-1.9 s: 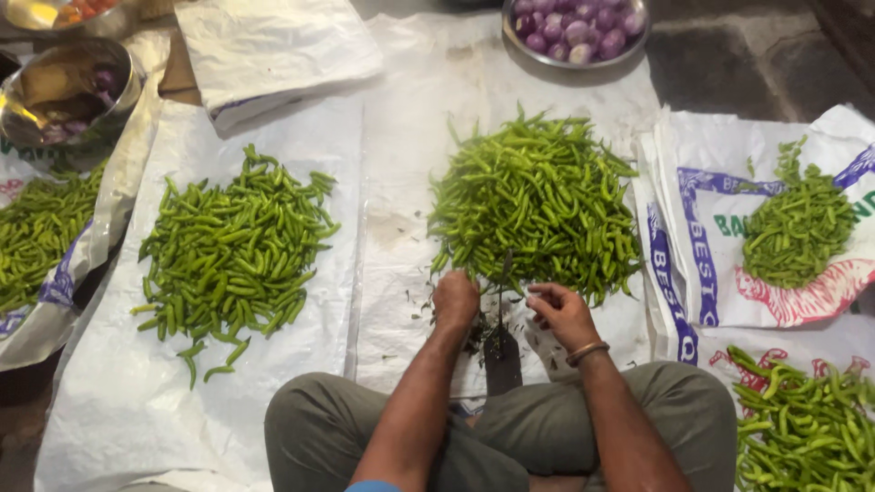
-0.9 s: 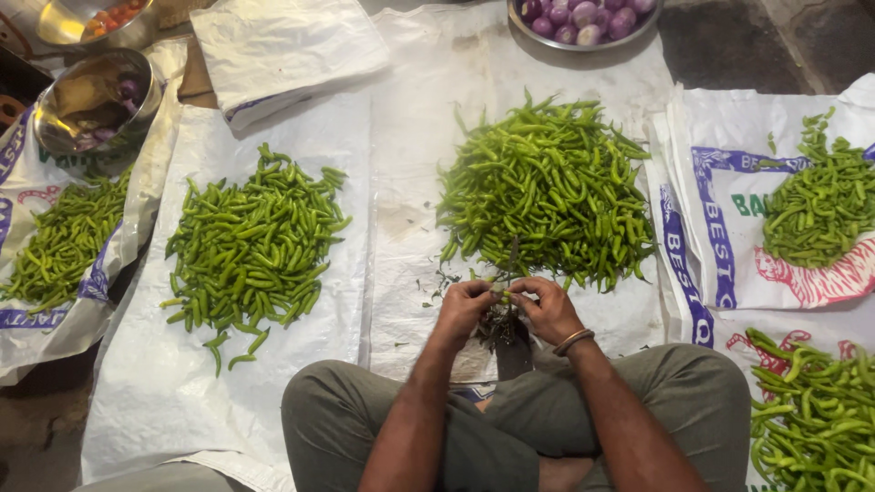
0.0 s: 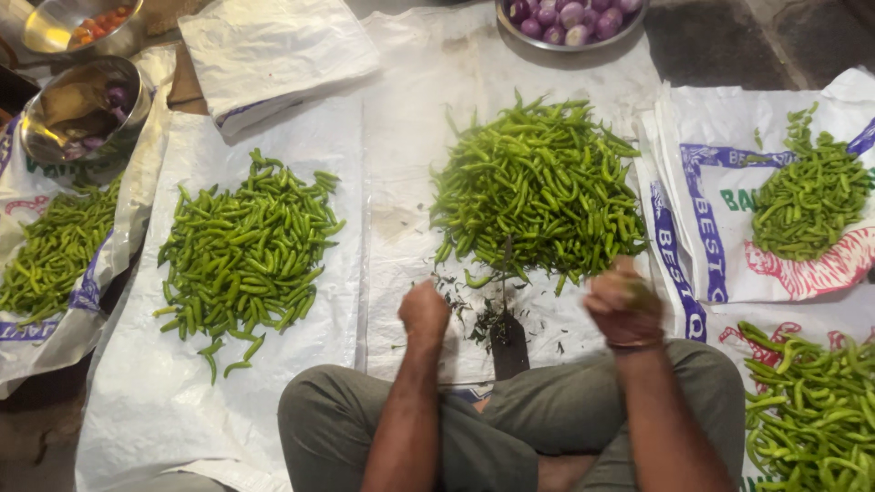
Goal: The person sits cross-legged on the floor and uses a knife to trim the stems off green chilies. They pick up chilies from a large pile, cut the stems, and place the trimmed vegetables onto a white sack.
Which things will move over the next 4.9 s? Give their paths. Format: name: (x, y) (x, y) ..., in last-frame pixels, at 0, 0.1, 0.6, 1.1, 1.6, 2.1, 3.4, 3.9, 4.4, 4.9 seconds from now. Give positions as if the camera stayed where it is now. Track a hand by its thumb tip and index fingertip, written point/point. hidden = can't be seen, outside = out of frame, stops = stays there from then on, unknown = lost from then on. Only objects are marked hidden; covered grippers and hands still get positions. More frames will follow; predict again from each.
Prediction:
green chili: (477, 280) (477, 280) (500, 283) (523, 285) (525, 290) (499, 295) hidden hidden hidden hidden
green chili: hidden hidden hidden hidden hidden hidden hidden (510, 304) (524, 292) (493, 296)
left hand: (443, 293)/(442, 294) (443, 295)/(443, 296) (461, 284)/(460, 279) (482, 285)/(484, 281) (491, 305)/(488, 308) (498, 299)/(497, 292) (441, 276)/(442, 277) (500, 306)/(499, 303) (493, 296)/(491, 299) (497, 300)/(499, 291)
right hand: (636, 282)/(624, 277) (749, 282)/(720, 283) (530, 285)/(524, 294) (530, 285)/(529, 285) (527, 295)/(525, 294) (517, 293)/(512, 291) (526, 289)/(521, 287) (519, 287)/(519, 281) (524, 289)/(524, 291) (520, 294)/(516, 290)

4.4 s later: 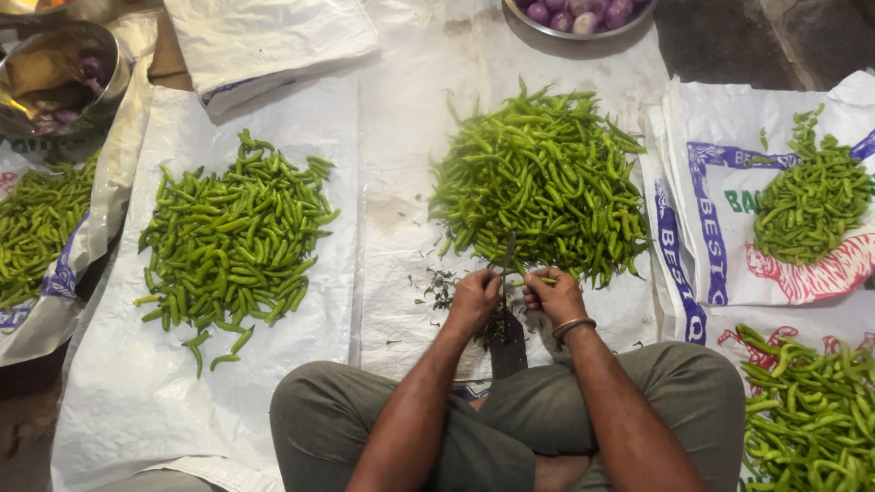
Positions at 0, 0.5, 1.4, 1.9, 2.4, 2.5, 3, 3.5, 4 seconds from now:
green chili: (530, 282) (501, 284) hidden hidden hidden hidden hidden hidden hidden
green chili: hidden hidden hidden (496, 274) (528, 283) (524, 283) (502, 288) (446, 267) hidden
left hand: (499, 284)/(496, 287) (505, 289)/(506, 280) (462, 237)/(459, 239) (500, 283)/(501, 283) (499, 282)/(499, 278) (498, 282)/(498, 279) (510, 295)/(511, 281) (454, 261)/(449, 262) (477, 241)/(465, 240)
right hand: (530, 278)/(530, 280) (527, 283)/(523, 279) (547, 268)/(547, 260) (518, 291)/(517, 273) (545, 280)/(544, 278) (542, 280)/(542, 280) (529, 286)/(526, 285) (566, 260)/(563, 263) (550, 270)/(548, 262)

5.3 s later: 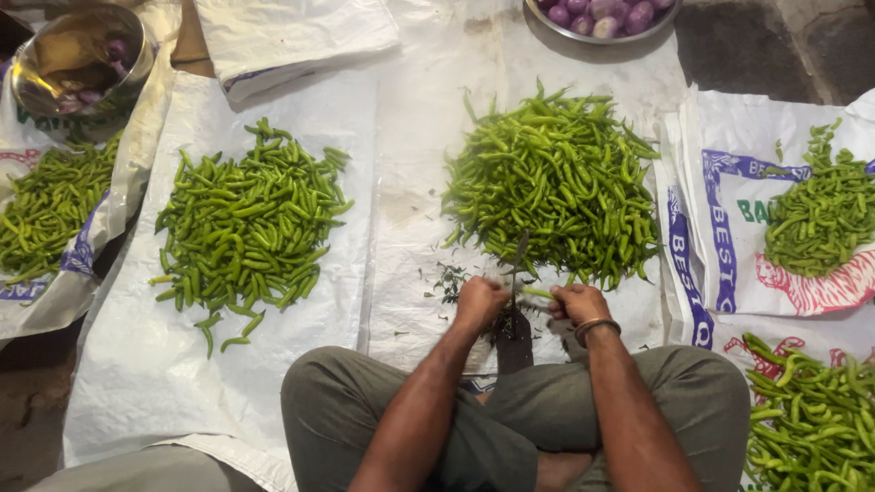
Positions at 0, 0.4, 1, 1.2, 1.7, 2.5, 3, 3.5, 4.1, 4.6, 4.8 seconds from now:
green chili: (537, 291) (518, 289) (380, 209) hidden hidden hidden hidden hidden hidden hidden hidden
green chili: hidden hidden hidden hidden hidden hidden hidden (577, 278) (542, 287) (520, 290) (510, 284)
left hand: (504, 298)/(497, 302) (522, 295)/(522, 283) (385, 239)/(379, 235) (448, 232)/(446, 235) (458, 238)/(453, 242) (524, 289)/(525, 290) (500, 286)/(494, 278) (499, 280)/(497, 277) (507, 285)/(508, 283) (520, 301)/(523, 288) (514, 291)/(515, 284)
right hand: (557, 288)/(556, 297) (545, 286)/(540, 287) (672, 255)/(667, 255) (626, 254)/(622, 255) (557, 277)/(553, 275) (548, 282)/(546, 275) (557, 244)/(557, 237) (569, 279)/(568, 268) (533, 287)/(535, 282) (537, 295)/(539, 273) (529, 298)/(531, 277)

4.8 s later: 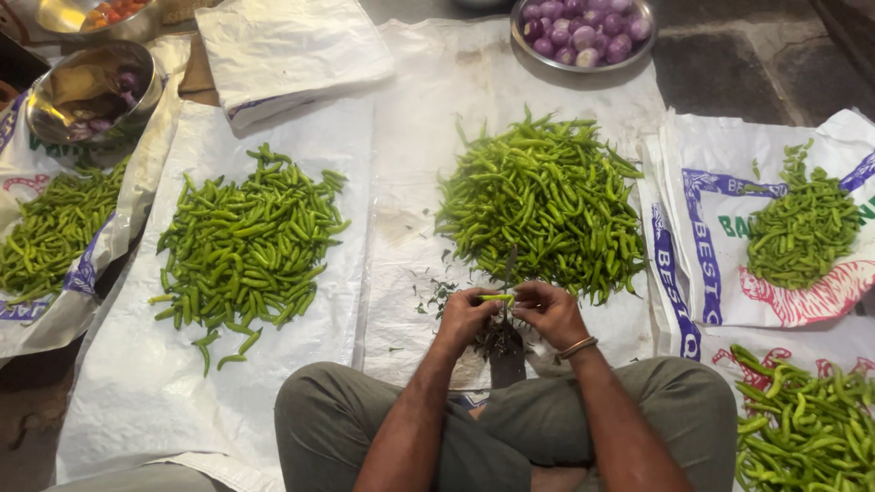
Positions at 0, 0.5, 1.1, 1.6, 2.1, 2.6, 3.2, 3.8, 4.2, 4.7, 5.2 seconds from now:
green chili: hidden hidden hidden hidden (537, 286) (548, 309) hidden hidden hidden hidden hidden
left hand: (501, 303)/(502, 297) (499, 289)/(502, 296) (449, 271)/(455, 275) (494, 287)/(496, 289) (530, 293)/(533, 300) (520, 314)/(512, 317) (496, 322)/(483, 322) (482, 302)/(477, 299) (492, 299)/(487, 297) (484, 291)/(485, 292) (498, 305)/(499, 308)
right hand: (515, 309)/(516, 288) (508, 295)/(510, 294) (549, 240)/(558, 244) (552, 243)/(568, 240) (553, 281)/(548, 280) (540, 302)/(541, 303) (565, 294)/(566, 286) (580, 245)/(576, 240) (567, 245)/(559, 244) (557, 296)/(562, 287) (545, 294)/(551, 287)

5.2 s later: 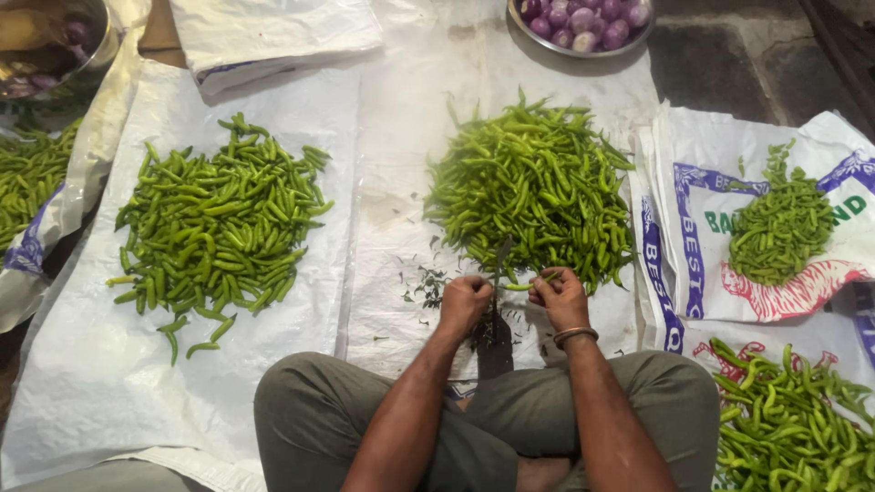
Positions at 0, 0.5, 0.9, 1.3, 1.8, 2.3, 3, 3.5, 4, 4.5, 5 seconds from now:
green chili: (525, 286) (497, 284) hidden hidden hidden hidden hidden hidden hidden hidden hidden
green chili: hidden hidden hidden hidden (563, 251) (508, 274) (491, 284) (487, 279) (487, 275) (467, 267) hidden
left hand: (489, 287)/(489, 291) (499, 290)/(498, 281) (467, 265)/(464, 263) (452, 248)/(446, 243) (464, 257)/(466, 257) (482, 277)/(484, 272) (494, 293)/(491, 282) (489, 288)/(493, 280) (487, 276)/(490, 276) (471, 267)/(474, 268) (432, 250)/(439, 255)
right hand: (537, 278)/(542, 271) (522, 283)/(519, 278) (548, 271)/(549, 266) (553, 198)/(552, 188) (568, 250)/(573, 235) (516, 277)/(517, 279) (510, 283)/(506, 283) (501, 290)/(498, 279) (500, 281)/(500, 278) (526, 274)/(525, 273) (520, 233)/(531, 238)

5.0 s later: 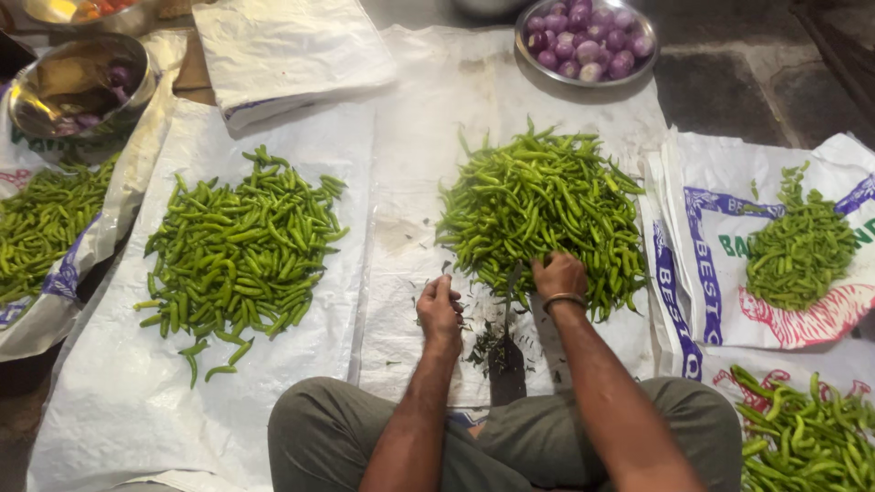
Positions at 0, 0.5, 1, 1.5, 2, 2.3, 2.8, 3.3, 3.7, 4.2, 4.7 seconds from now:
green chili: hidden (549, 329) (526, 306) (531, 305) (526, 303) (525, 303) (506, 310) (431, 282) hidden hidden hidden
left hand: (445, 279)/(451, 284) (477, 289)/(480, 290) (500, 303)/(499, 298) (489, 304)/(490, 304) (500, 297)/(503, 297) (503, 299)/(504, 296) (516, 320)/(517, 306) (439, 274)/(438, 278) (455, 270)/(457, 269) (462, 285)/(465, 284) (470, 290)/(472, 289)
right hand: (532, 261)/(544, 266) (553, 334)/(554, 326) (527, 313)/(532, 302) (538, 307)/(537, 300) (537, 303)/(536, 294) (534, 304)/(532, 297) (531, 310)/(531, 304) (589, 280)/(587, 274) (566, 284)/(559, 281) (579, 281)/(574, 272) (585, 281)/(592, 270)

